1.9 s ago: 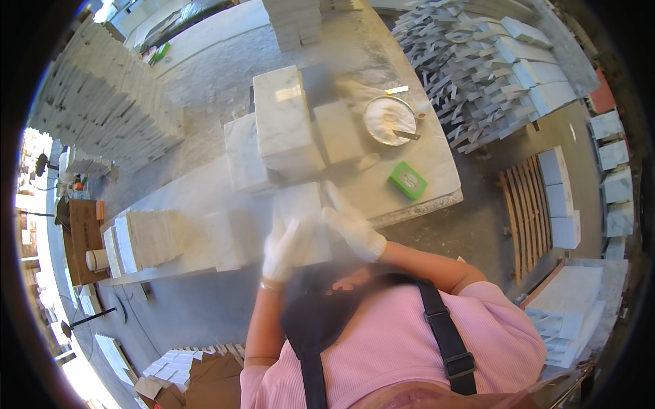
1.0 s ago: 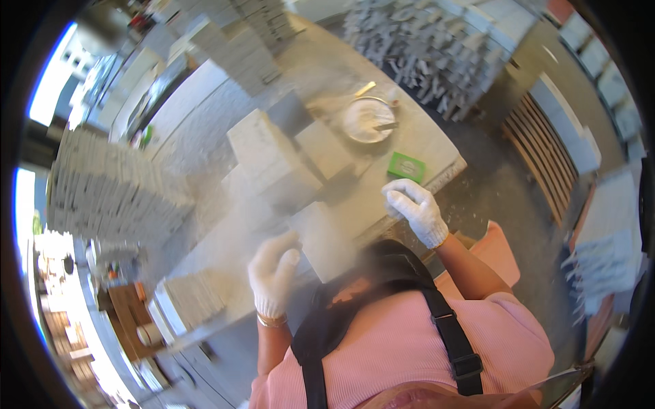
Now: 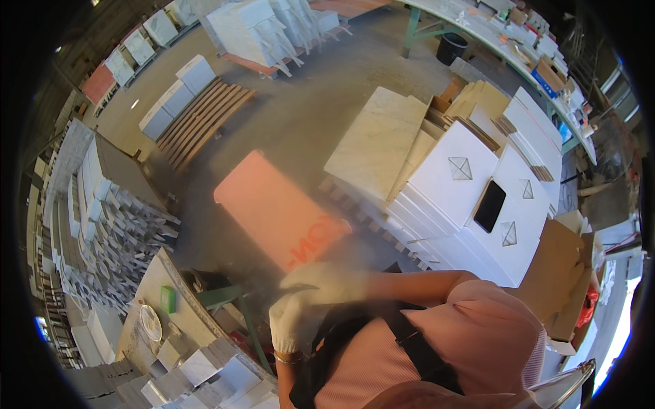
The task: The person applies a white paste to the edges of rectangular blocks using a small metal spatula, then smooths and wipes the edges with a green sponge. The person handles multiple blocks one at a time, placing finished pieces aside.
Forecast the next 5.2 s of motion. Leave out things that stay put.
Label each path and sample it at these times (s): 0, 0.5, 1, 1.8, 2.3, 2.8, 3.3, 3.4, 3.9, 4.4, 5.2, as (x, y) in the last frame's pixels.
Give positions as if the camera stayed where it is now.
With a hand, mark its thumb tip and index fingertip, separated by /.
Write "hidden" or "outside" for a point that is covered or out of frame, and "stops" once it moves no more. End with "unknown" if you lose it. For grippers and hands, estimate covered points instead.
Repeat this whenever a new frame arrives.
white knit work glove: (330, 283) (413, 259) (400, 264) (433, 264) (434, 267) (446, 262) (443, 254) (438, 252) (397, 251) (398, 255) (501, 285)
white knit work glove: (290, 319) (331, 252) (335, 246) (350, 255) (368, 273) (376, 271) (361, 253) (370, 248) (338, 227) (360, 242) (373, 250)
left hand: (296, 297)/(307, 297) (343, 222)/(352, 244) (360, 223)/(365, 233) (372, 229)/(375, 238) (396, 256)/(393, 259) (403, 254)/(399, 269) (386, 229)/(388, 235) (391, 223)/(393, 221) (349, 204)/(349, 202) (386, 228)/(387, 226) (396, 236)/(395, 238)
right hand: (297, 302)/(287, 286) (382, 232)/(371, 257) (372, 235)/(362, 256) (416, 250)/(388, 234) (422, 251)/(394, 246) (432, 254)/(410, 233) (423, 253)/(407, 241) (418, 249)/(404, 237) (410, 277)/(400, 265) (414, 259)/(417, 221) (512, 283)/(512, 281)

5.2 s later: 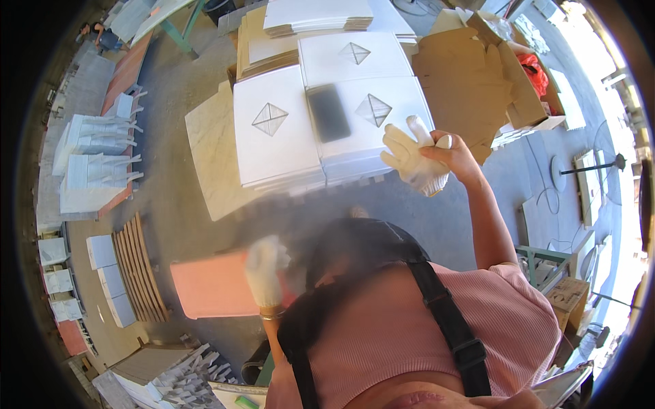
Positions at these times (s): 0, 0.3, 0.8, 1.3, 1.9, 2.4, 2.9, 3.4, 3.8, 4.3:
white knit work glove: (416, 158) (416, 105) (380, 73) (386, 72) stops
white knit work glove: (266, 270) (280, 260) (292, 256) (298, 236) (282, 277) (273, 276) (262, 279) (274, 276) (273, 264) (264, 258)
left hand: (267, 243)/(273, 240) (291, 232)/(292, 227) (301, 221)/(296, 216) (319, 206)/(284, 192) (290, 260)/(288, 247) (276, 271)/(281, 254) (254, 271)/(273, 249) (260, 266)/(286, 243) (239, 251)/(282, 225) (210, 256)/(251, 219)
right hand: (420, 151)/(421, 147) (418, 96)/(420, 91) (379, 61)/(385, 49) (319, 210)/(315, 207) (282, 223)/(273, 222) (290, 256)/(276, 247) (293, 231)/(286, 222) (301, 227)/(303, 219) (296, 243)/(295, 234) (292, 248)/(293, 238)

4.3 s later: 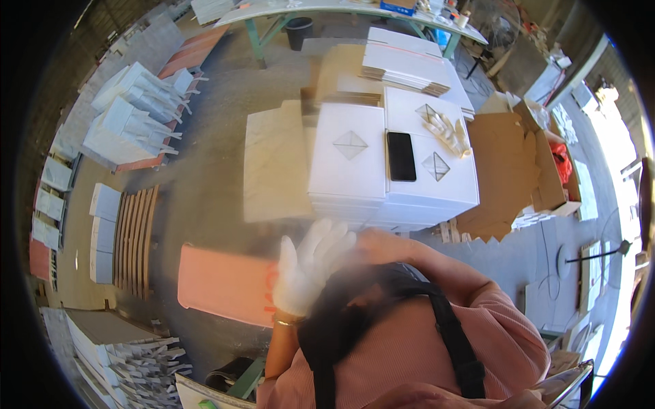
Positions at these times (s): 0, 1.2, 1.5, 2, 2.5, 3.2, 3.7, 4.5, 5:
white knit work glove: (310, 266) (437, 134) (450, 127) (450, 127) (450, 127) (450, 127) (450, 127) (447, 129) (439, 118)
thin-framed eyeglasses: hidden hidden hidden (599, 169) (449, 64) (362, 126) (338, 156) (344, 159) (344, 159)
left hand: (276, 240)/(326, 221) (327, 224)/(332, 204) (388, 194)/(341, 144) (550, 208)/(576, 189) (371, 101)/(364, 94) (340, 138)/(335, 135) (316, 180)/(317, 176) (300, 187)/(299, 179) (304, 206)/(301, 195)
right hand: (350, 260)/(348, 254) (447, 114)/(449, 116) (471, 97)/(469, 90) (576, 165)/(574, 135) (455, 97)/(445, 97) (376, 124)/(378, 130) (355, 159)/(349, 157) (441, 158)/(427, 132) (455, 125)/(442, 115)

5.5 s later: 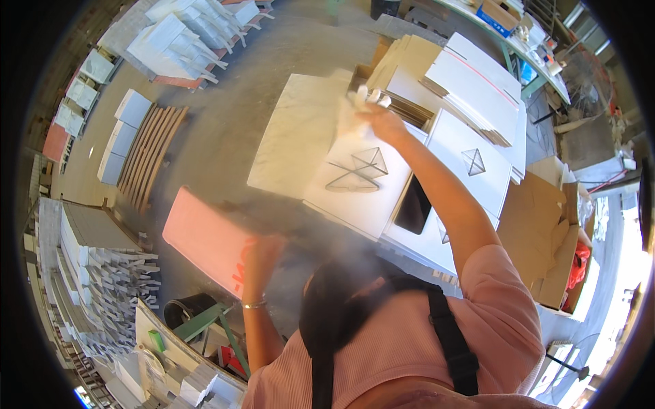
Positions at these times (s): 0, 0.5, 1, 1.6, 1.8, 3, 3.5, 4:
white knit work glove: (366, 121) (385, 129) stops
left hand: (277, 249)/(274, 237) (280, 286)/(278, 279) (283, 299)/(283, 295) (359, 278)/(364, 269) (359, 285)/(367, 273) (359, 286)/(363, 273) (281, 359)/(273, 336) outside
right hand: (380, 124)/(356, 111) (429, 197)/(420, 189) (409, 358)/(406, 357) (416, 291)/(414, 285) (404, 291)/(402, 283) (388, 289)/(390, 283) (445, 294)/(438, 292) (349, 325)/(313, 286)

